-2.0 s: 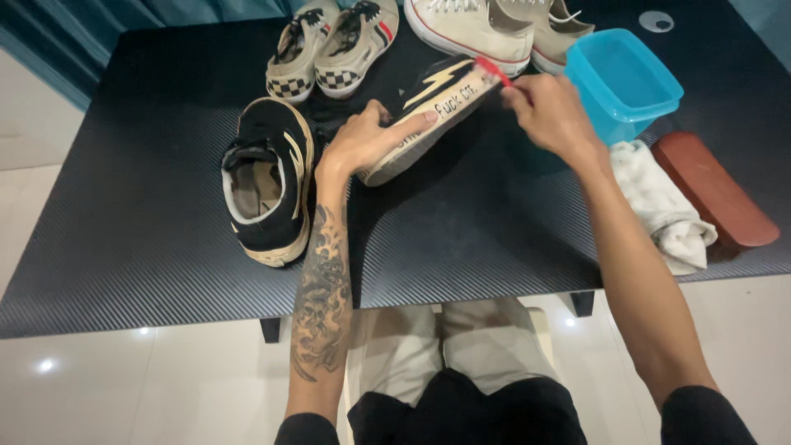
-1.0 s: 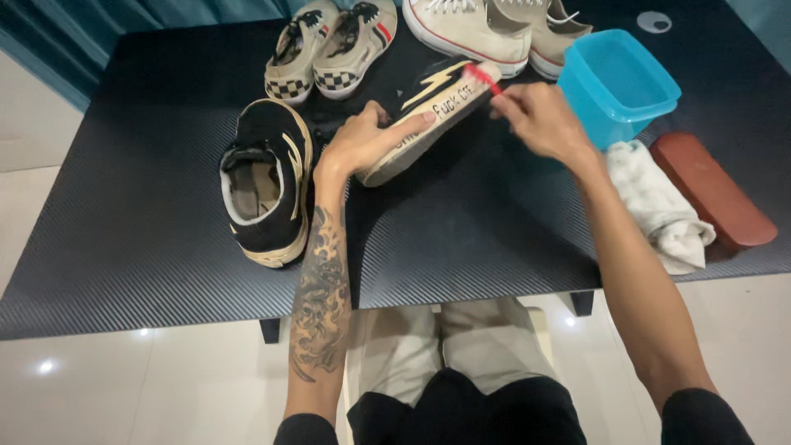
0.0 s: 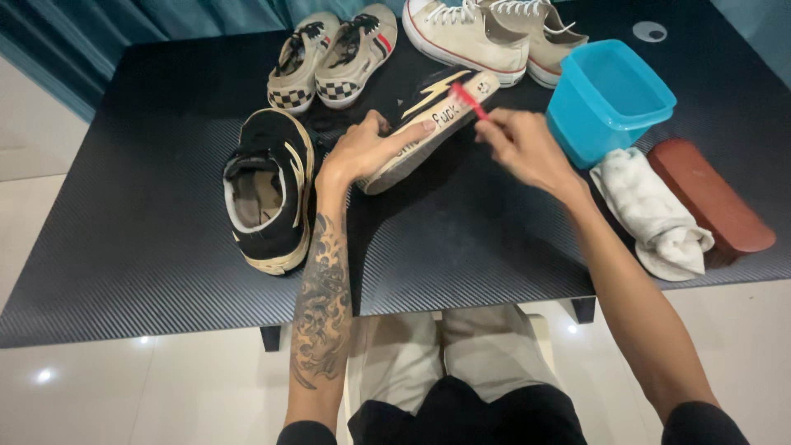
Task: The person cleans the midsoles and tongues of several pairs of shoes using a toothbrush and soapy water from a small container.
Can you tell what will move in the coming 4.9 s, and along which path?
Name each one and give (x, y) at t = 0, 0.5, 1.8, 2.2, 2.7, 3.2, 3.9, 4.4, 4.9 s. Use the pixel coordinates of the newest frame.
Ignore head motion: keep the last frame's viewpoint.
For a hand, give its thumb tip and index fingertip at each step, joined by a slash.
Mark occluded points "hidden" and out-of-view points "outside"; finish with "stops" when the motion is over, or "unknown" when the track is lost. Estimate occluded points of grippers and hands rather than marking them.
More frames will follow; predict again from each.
red toothbrush: (480, 111) (476, 113) (454, 118) (439, 136) (441, 140) (454, 138) (443, 149) (437, 143) (446, 134)
left hand: (432, 128)/(390, 133) (430, 120)/(391, 135) (396, 91)/(384, 115) (390, 91)/(383, 112) (392, 87)/(385, 114) (393, 89)/(385, 115) (387, 92)/(383, 117) (386, 91)/(384, 113) (392, 98)/(388, 122)
right hand: (479, 125)/(477, 136) (477, 127)/(474, 139) (457, 128)/(458, 149) (441, 145)/(445, 167) (447, 152)/(444, 159) (453, 151)/(452, 160) (445, 163)/(448, 175) (439, 157)/(445, 167) (449, 145)/(460, 155)

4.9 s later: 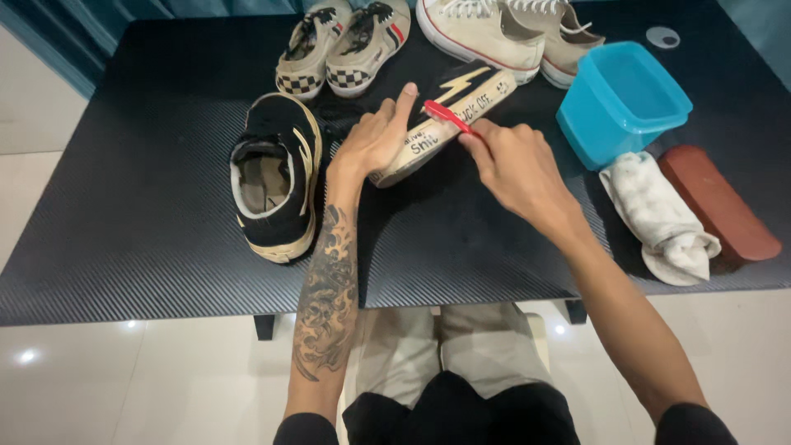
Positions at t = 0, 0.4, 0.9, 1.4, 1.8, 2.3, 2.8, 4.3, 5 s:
red toothbrush: (461, 125) (468, 125) (461, 126) (454, 130) (468, 127) (449, 144) (452, 144) (514, 89) (510, 88)
left hand: (411, 84)/(400, 110) (409, 79)/(401, 106) (409, 83)/(403, 105) (406, 86)/(405, 114) (403, 83)/(401, 101) (393, 76)/(393, 82) (392, 74)/(401, 123) (396, 73)/(406, 122) (398, 74)/(393, 92)
right hand: (464, 136)/(474, 147) (472, 141)/(476, 148) (470, 137)/(481, 151) (458, 137)/(478, 151) (471, 140)/(485, 153) (451, 159)/(459, 169) (451, 159)/(459, 171) (510, 100)/(514, 123) (506, 99)/(511, 119)

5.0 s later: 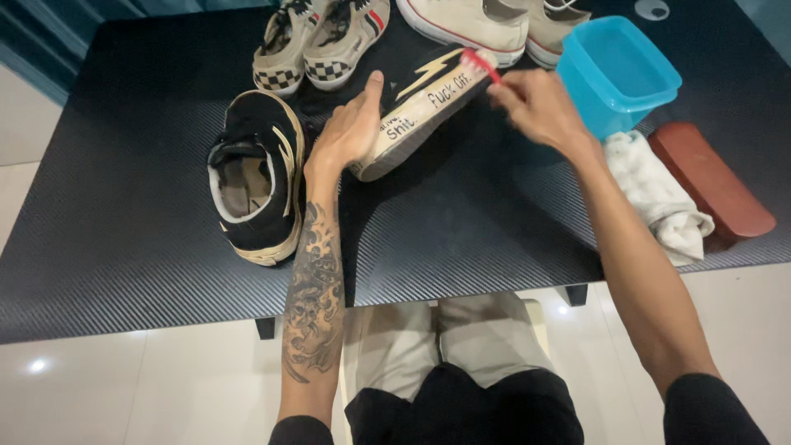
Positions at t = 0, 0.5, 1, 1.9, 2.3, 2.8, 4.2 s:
red toothbrush: (493, 75) (494, 82) (482, 95) (466, 100) (467, 100) (469, 99) (487, 85)
left hand: (373, 69)/(373, 87) (374, 74)/(373, 80) (369, 69)/(382, 132) (371, 68)/(383, 130) (372, 68)/(378, 130) (371, 70)/(381, 116) (370, 76)/(381, 131)
right hand: (490, 87)/(496, 108) (489, 98)/(496, 119) (475, 110)/(489, 126) (463, 115)/(468, 127) (463, 116)/(473, 126) (463, 111)/(476, 125) (484, 99)/(489, 118)

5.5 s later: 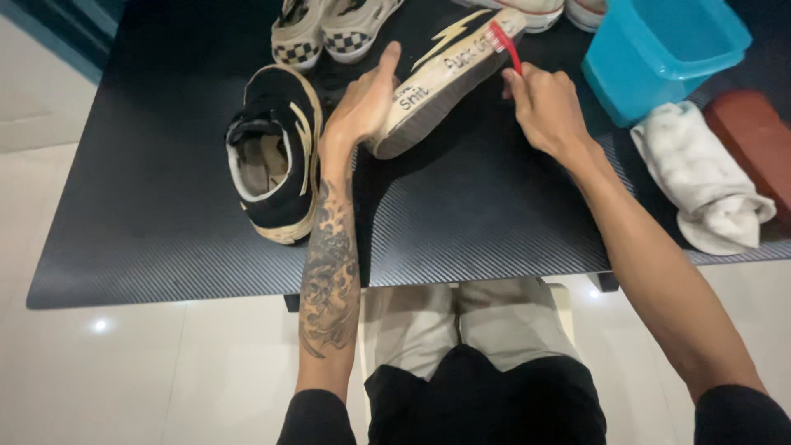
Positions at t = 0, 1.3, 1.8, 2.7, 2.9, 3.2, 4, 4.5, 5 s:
red toothbrush: (513, 56) (510, 50) (518, 39) (539, 40) (540, 37) (544, 34) (540, 24) (530, 31) (522, 42)
left hand: (391, 44)/(401, 75) (401, 40)/(392, 67) (399, 41)/(399, 71) (398, 36)/(412, 96) (398, 35)/(407, 87) (403, 35)/(410, 93) (396, 40)/(402, 85) (395, 38)/(402, 82) (397, 41)/(399, 80)
right hand: (505, 73)/(509, 99) (505, 68)/(512, 100) (510, 54)/(525, 90) (526, 61)/(535, 86) (529, 55)/(536, 78) (534, 57)/(545, 76) (547, 41)/(543, 58) (539, 47)/(531, 61) (529, 54)/(524, 73)

